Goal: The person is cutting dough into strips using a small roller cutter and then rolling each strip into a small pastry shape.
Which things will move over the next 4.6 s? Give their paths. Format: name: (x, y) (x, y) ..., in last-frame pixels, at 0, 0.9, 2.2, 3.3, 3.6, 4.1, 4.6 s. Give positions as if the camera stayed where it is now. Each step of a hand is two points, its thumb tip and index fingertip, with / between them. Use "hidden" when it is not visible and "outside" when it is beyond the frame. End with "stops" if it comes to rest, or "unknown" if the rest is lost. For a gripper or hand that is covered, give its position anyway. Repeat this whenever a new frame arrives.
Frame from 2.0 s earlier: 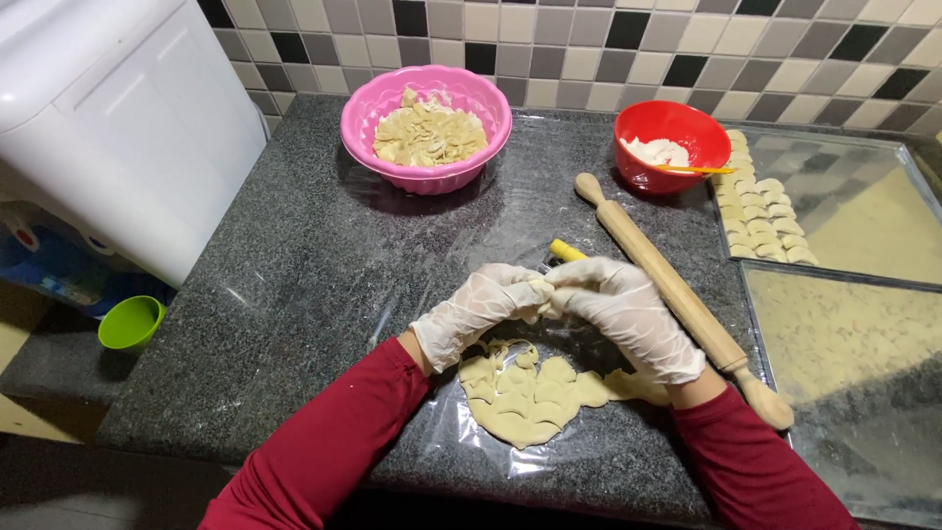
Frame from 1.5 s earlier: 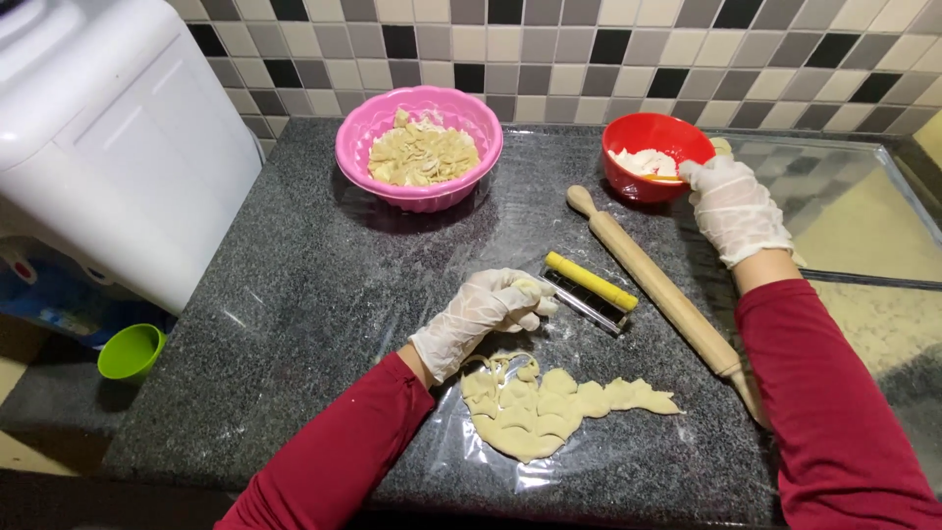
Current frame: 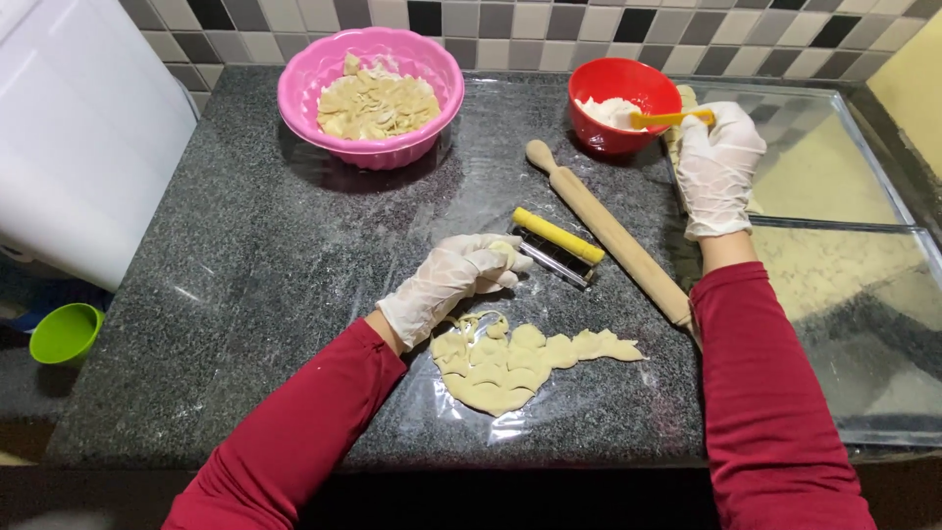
orange pastry brush: (668, 119) (560, 222) (571, 222) (556, 235) (570, 223) stops
small crescent dough piece: (503, 252) (516, 263) (519, 274) (519, 280) (519, 278) (516, 275) (518, 270)
left hand: (508, 254)/(520, 242) (506, 235)/(537, 254) (516, 250)/(530, 273) (520, 265)/(543, 271) (533, 289)/(546, 271) (516, 231)/(544, 267) (522, 256)/(534, 258)
right hand: (696, 118)/(693, 111) (574, 189)/(577, 181) (564, 197)/(565, 189) (561, 212)/(561, 204) (566, 205)/(566, 197) (577, 201)/(580, 189) (575, 201)/(574, 194)

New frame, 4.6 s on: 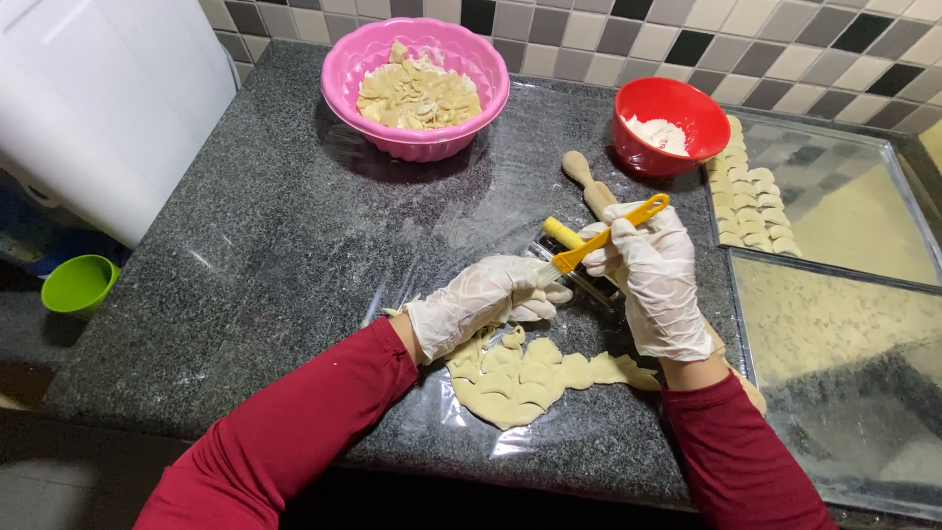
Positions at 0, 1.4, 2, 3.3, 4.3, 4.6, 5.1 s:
orange pastry brush: (599, 241) (616, 234) (602, 241) (569, 279) (551, 316) stops
small crescent dough piece: (540, 281) (537, 273) (537, 278) (524, 222) (561, 264) (553, 262) (550, 267)
left hand: (547, 267)/(557, 272) (545, 275)/(555, 260) (552, 271)/(555, 279) (527, 232)/(533, 224) (562, 273)/(562, 265) (557, 275)/(558, 269) (551, 274)/(552, 268)
right hand: (613, 217)/(613, 211) (639, 217)/(638, 199) (631, 214)/(635, 199) (551, 280)/(544, 257) (564, 252)/(557, 247) (548, 261)/(544, 254) (555, 259)/(548, 255)

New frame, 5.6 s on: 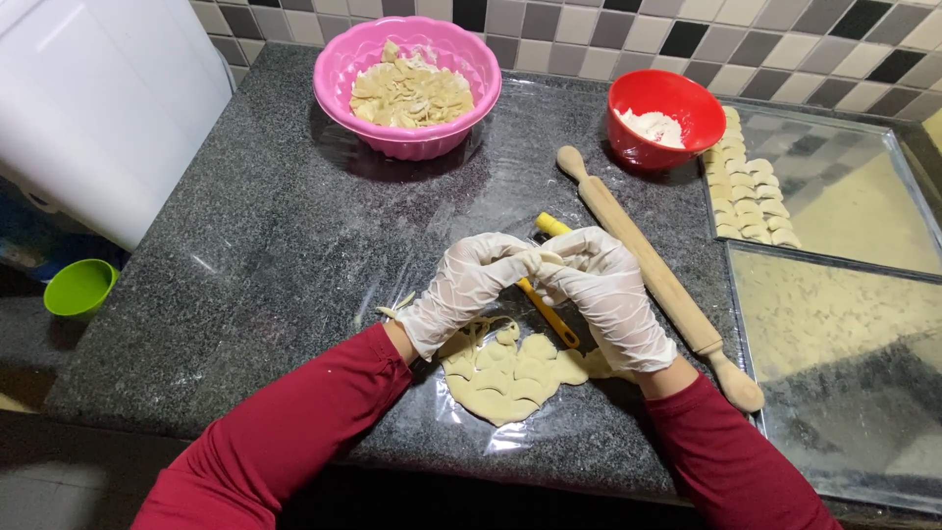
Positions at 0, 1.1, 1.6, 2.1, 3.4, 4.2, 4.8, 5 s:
small crescent dough piece: (546, 258) (526, 259) (528, 263) (533, 257) (769, 141) (760, 146) (749, 152) (749, 152)
left hand: (547, 260)/(549, 255) (538, 254)/(540, 260) (538, 249)/(543, 253) (545, 259)/(545, 252) (529, 246)/(544, 247) (521, 243)/(533, 254) (528, 256)/(544, 250) (523, 263)/(539, 262)
right hand: (525, 264)/(541, 255) (516, 267)/(525, 257) (519, 267)/(524, 256) (528, 265)/(535, 250) (780, 149)/(789, 145) (740, 151)/(737, 133) (559, 360)/(543, 329) (564, 370)/(539, 338)

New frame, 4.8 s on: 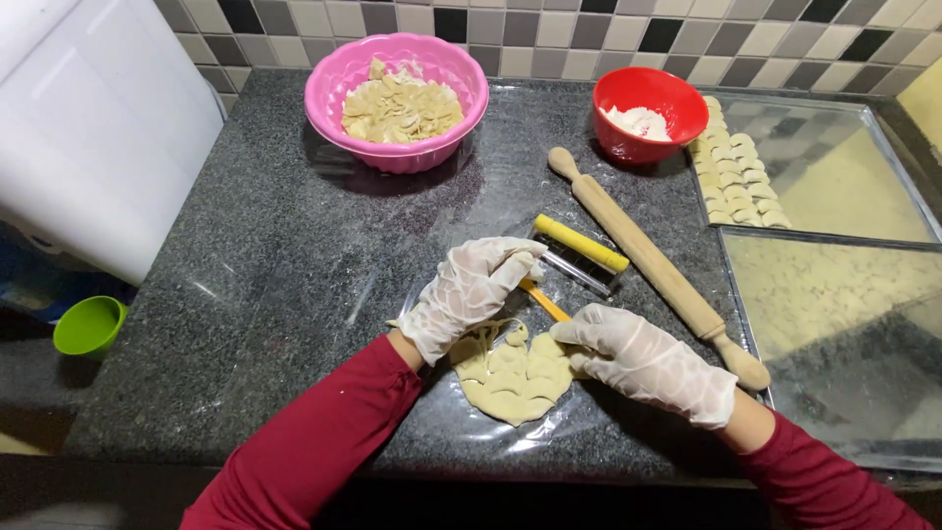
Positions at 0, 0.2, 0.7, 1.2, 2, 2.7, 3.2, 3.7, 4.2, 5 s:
small cut dough piece: (508, 361) (508, 361) (508, 361) (508, 361) (508, 362) (514, 355) (523, 361) (548, 323) (539, 323) (557, 259)
left hand: (531, 258)/(546, 252) (527, 265)/(542, 263) (480, 358)/(472, 330) (480, 370)/(470, 328) (509, 393)/(529, 304) (507, 397)/(537, 295) (528, 401)/(537, 294) (525, 398)/(540, 283) (546, 355)/(528, 332) (555, 311)/(540, 299)
right hand: (569, 356)/(551, 328) (575, 365)/(548, 337) (514, 388)/(504, 359) (498, 378)/(502, 366) (507, 380)/(504, 370) (516, 381)/(506, 369) (527, 382)/(510, 372) (538, 346)/(542, 344) (530, 352)/(522, 338) (567, 259)/(551, 243)

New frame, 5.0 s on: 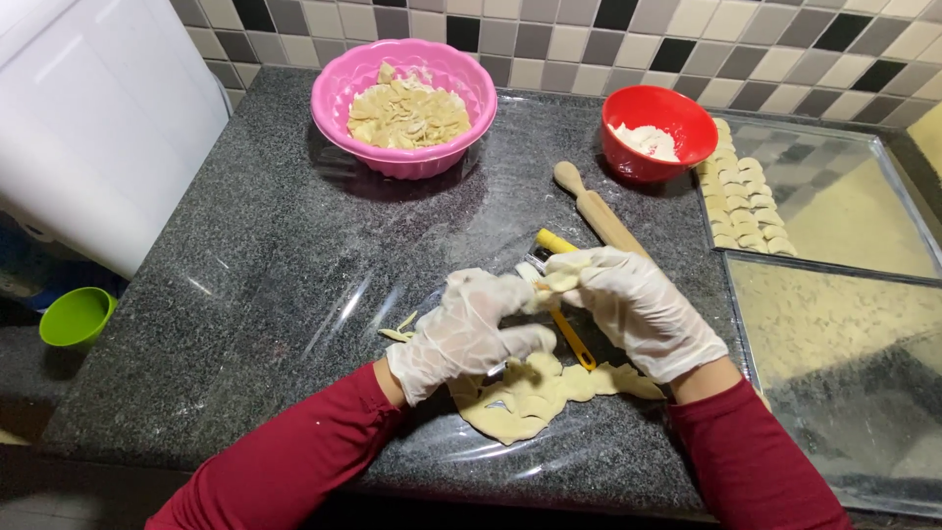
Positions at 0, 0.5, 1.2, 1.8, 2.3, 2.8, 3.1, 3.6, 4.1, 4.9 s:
small cut dough piece: (561, 277) (553, 283) (544, 288) (533, 283) stops
left hand: (556, 331)/(541, 317) (555, 305)/(554, 279) (546, 299)/(545, 288) (540, 290)/(531, 278) (557, 296)/(560, 274) (540, 297)/(535, 276) (542, 295)/(537, 272) (533, 285)/(537, 290) (539, 285)/(539, 285) (536, 287)/(543, 278)
right hand: (571, 277)/(555, 260) (565, 279)/(549, 261) (520, 293)/(524, 266) (530, 296)/(526, 258) (529, 289)/(532, 276) (526, 293)/(529, 269) (515, 290)/(518, 267) (521, 294)/(529, 280) (514, 298)/(522, 273) (526, 292)/(522, 271)

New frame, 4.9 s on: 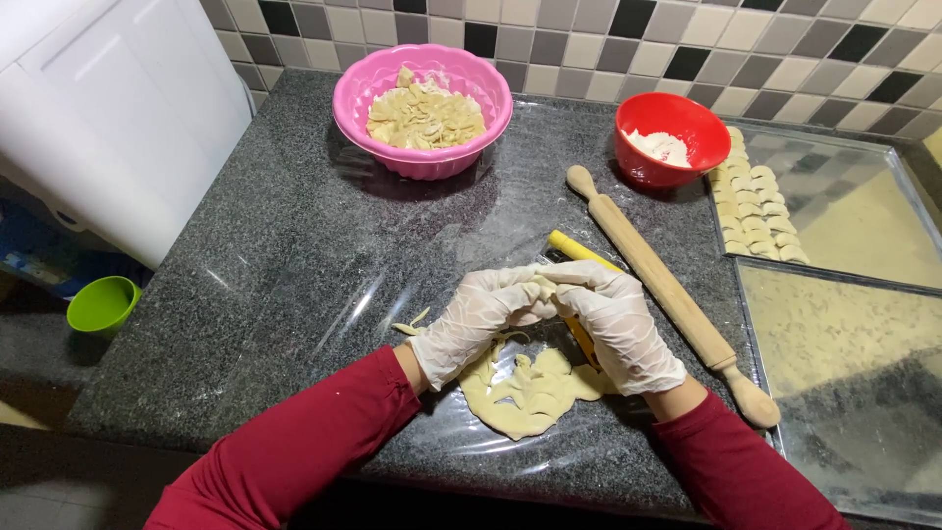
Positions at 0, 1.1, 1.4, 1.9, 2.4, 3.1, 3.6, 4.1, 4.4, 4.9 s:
left hand: (547, 287)/(554, 279) (541, 279)/(549, 279) (543, 265)/(555, 273) (529, 264)/(541, 270) (551, 287)/(550, 290) (533, 281)/(537, 279) (549, 289)/(546, 281) (544, 290)/(546, 286) (529, 274)/(535, 273) (537, 274)/(535, 271)
right hand: (537, 291)/(534, 270) (526, 291)/(536, 267) (541, 278)/(542, 260) (539, 281)/(538, 267) (542, 280)/(537, 269) (528, 292)/(538, 263) (551, 279)/(548, 280) (545, 270)/(535, 272) (531, 283)/(535, 270) (537, 282)/(535, 270)

